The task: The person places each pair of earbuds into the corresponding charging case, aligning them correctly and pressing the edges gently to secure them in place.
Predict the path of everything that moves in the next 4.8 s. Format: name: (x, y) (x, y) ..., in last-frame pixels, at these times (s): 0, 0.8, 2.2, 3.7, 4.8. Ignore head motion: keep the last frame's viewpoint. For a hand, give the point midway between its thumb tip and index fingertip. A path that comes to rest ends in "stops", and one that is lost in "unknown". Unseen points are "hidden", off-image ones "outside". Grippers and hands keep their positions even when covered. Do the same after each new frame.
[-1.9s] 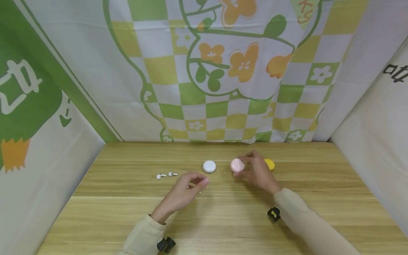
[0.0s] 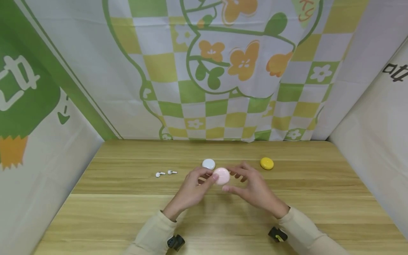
left hand: (212, 175) (214, 176) (210, 173) (184, 183) (185, 186)
right hand: (219, 177) (219, 180) (219, 183) (223, 184) (223, 186)

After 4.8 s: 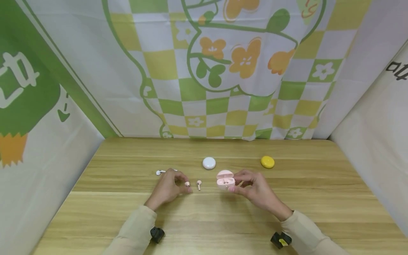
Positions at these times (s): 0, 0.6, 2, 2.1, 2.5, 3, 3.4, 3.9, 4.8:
pink earbud: (187, 185) (193, 180) (217, 178) (217, 178) (218, 178) (220, 183) stops
left hand: (186, 185) (192, 181) (215, 180) (215, 180) (215, 180) (213, 177) (206, 174) (198, 176) (196, 181)

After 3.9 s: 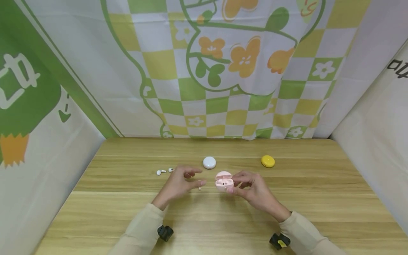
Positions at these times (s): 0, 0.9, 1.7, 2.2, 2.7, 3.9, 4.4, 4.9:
pink earbud: (200, 188) (200, 188) (198, 183) (200, 184) (202, 176) (220, 176) (222, 178) (223, 178)
left hand: (198, 176) (197, 180) (196, 184) (197, 185) (200, 177) (218, 178) (221, 180) (221, 180)

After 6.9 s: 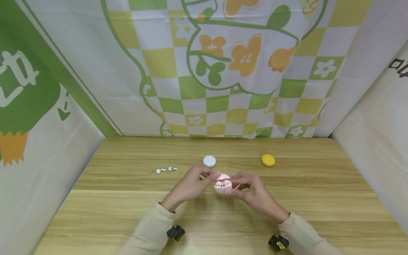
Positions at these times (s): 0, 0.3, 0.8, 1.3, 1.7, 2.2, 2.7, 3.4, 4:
pink round charging case: (223, 184) (224, 184) (225, 184) (223, 182) (223, 183) (224, 184) (225, 183) (232, 171) (234, 164)
left hand: (214, 177) (215, 177) (216, 178) (214, 180) (215, 181) (215, 182) (216, 180) (203, 174) (202, 175)
right hand: (219, 187) (220, 186) (220, 185) (219, 183) (218, 182) (216, 184) (217, 183) (224, 171) (227, 163)

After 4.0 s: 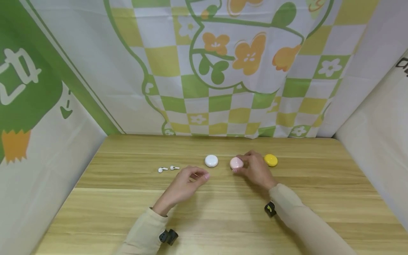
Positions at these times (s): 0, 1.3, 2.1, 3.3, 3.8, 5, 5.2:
white round charging case: (212, 161) (212, 161) (212, 161) (210, 162) (206, 164) (214, 172) (216, 172)
left hand: (204, 175) (203, 175) (187, 172) (181, 174) (183, 173) (205, 171) (207, 170)
right hand: (229, 163) (232, 160) (209, 160) (203, 164) (200, 165) (206, 173) (209, 171)

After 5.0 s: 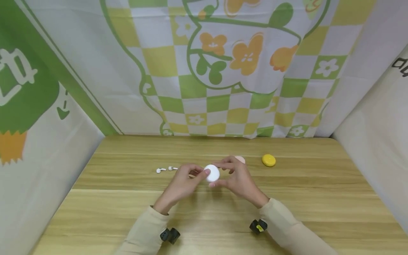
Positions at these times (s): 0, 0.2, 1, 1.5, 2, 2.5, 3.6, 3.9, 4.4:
white round charging case: (212, 173) (214, 173) (220, 173) (220, 175) (220, 175) (222, 174) (221, 176) stops
left hand: (203, 172) (205, 171) (211, 172) (212, 171) (209, 169) (175, 162) (158, 171) stops
right hand: (205, 173) (207, 172) (215, 175) (216, 177) (216, 179) (219, 177) (218, 179) stops

